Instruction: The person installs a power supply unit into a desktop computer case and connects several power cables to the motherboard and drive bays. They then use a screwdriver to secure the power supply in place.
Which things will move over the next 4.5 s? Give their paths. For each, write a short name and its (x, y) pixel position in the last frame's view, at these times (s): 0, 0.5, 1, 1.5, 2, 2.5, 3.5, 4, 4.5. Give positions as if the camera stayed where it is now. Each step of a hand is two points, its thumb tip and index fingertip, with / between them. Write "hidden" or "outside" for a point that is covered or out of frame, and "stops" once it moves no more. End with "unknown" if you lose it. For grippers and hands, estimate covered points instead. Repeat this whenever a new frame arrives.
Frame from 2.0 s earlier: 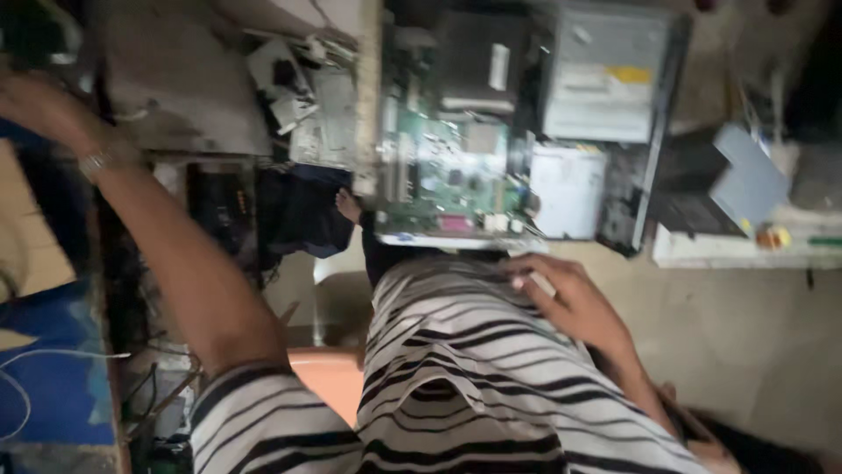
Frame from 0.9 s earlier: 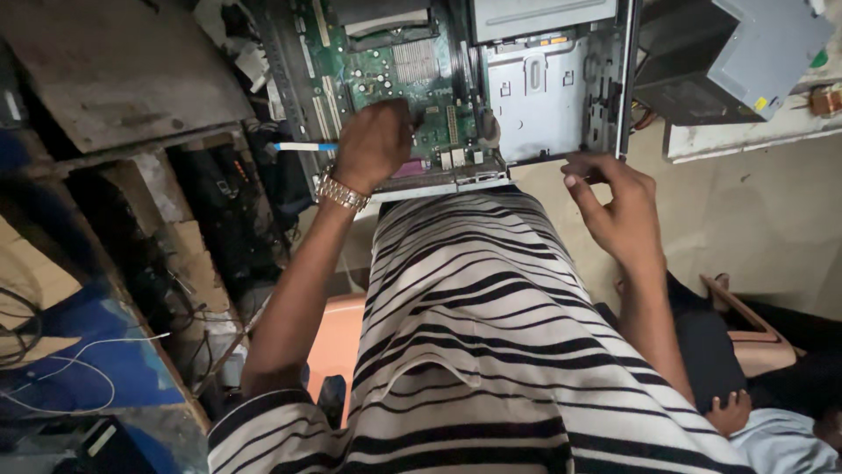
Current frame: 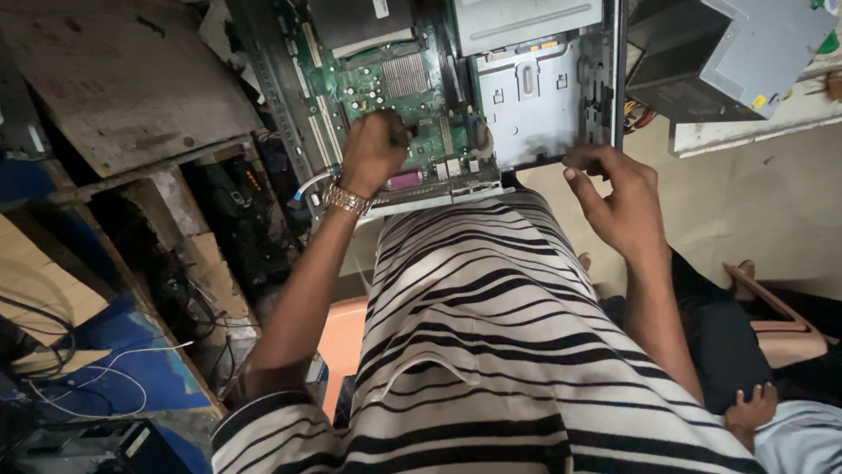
blue SATA cable: (320, 176) (321, 185) (333, 161) (319, 180) (445, 202) (435, 207) (407, 143) (397, 120) (302, 191)
left hand: (398, 135)/(400, 132) (395, 138)/(402, 134) (406, 139)/(406, 132) (406, 140)/(405, 130) (395, 190)/(395, 189) (345, 166)/(349, 177) (405, 153)/(399, 138) (404, 130)/(406, 117) (395, 129)/(401, 126)
right hand: (569, 170)/(576, 158) (573, 168)/(580, 151) (570, 166)/(580, 152) (569, 164)/(581, 153) (454, 219)/(444, 185) (463, 222)/(464, 211) (530, 173)/(529, 162) (559, 167)/(560, 160) (560, 167)/(561, 158)

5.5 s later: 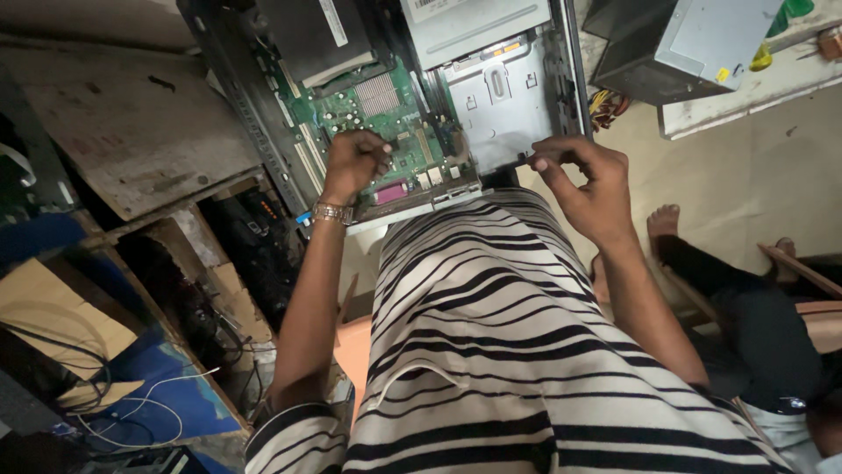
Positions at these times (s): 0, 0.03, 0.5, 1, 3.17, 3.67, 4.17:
blue SATA cable: (305, 219) (306, 219) (309, 224) (323, 229) (360, 183) stops
orange SATA cable: hidden hidden hidden hidden hidden (247, 317) (500, 168)
right hand: (540, 160)/(541, 149) (540, 159)/(541, 148) (534, 154)/(534, 144) (524, 154)/(524, 142) (409, 135)/(416, 127) (436, 246)/(427, 239) (542, 217)/(555, 195)

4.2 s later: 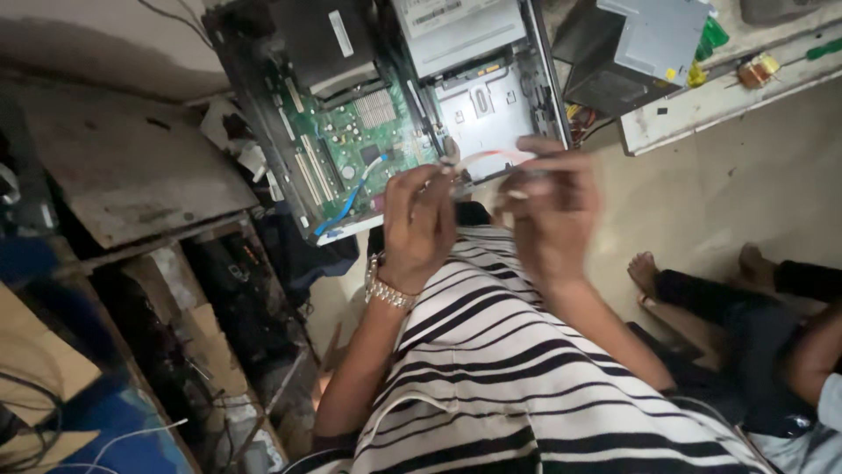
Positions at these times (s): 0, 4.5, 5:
orange SATA cable: (493, 153) (449, 137) (421, 110)
right hand: (536, 191)/(545, 174) (467, 95)/(468, 84) (465, 89)/(466, 82)

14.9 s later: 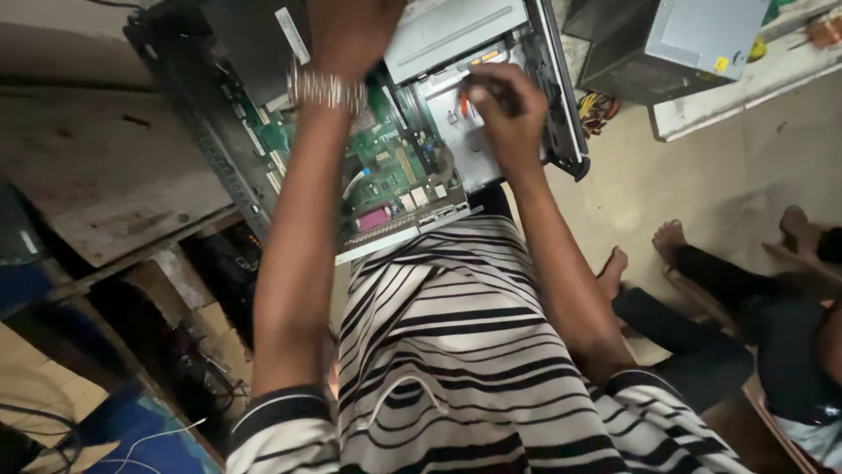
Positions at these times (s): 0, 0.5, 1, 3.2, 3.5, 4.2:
orange SATA cable: (464, 103) (544, 179) (500, 156) (466, 151) (476, 137) (463, 120)
right hand: (474, 91)/(478, 72) (549, 88)/(545, 93) (499, 132)/(502, 146) (459, 102)/(469, 81) (494, 192)/(490, 184) (465, 182)/(456, 163)

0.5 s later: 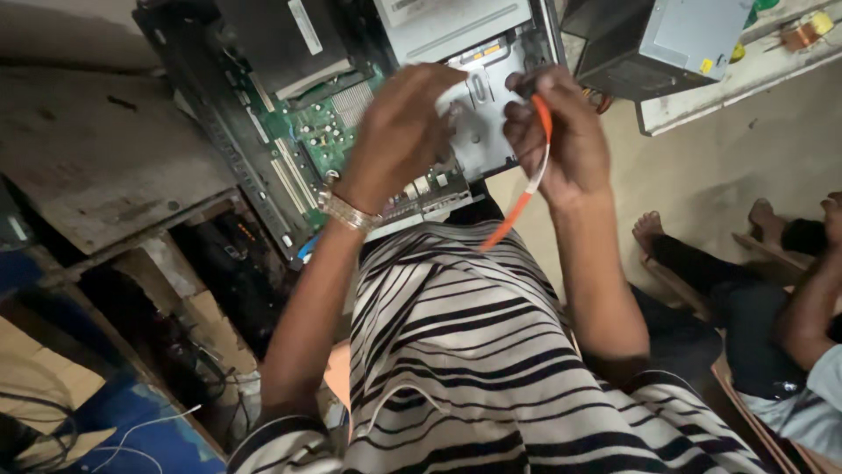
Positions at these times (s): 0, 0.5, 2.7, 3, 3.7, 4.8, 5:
orange SATA cable: (541, 169) (497, 146) (464, 141) (473, 128) (464, 111) (464, 72) (465, 74)
left hand: (461, 108)/(469, 79) (486, 188)/(503, 161) unknown
right hand: (548, 83)/(544, 87) (496, 123)/(499, 137) (458, 94)/(468, 73) (490, 181)/(486, 173) (464, 171)/(455, 153) (433, 126)/(425, 121) (435, 127)/(427, 123)

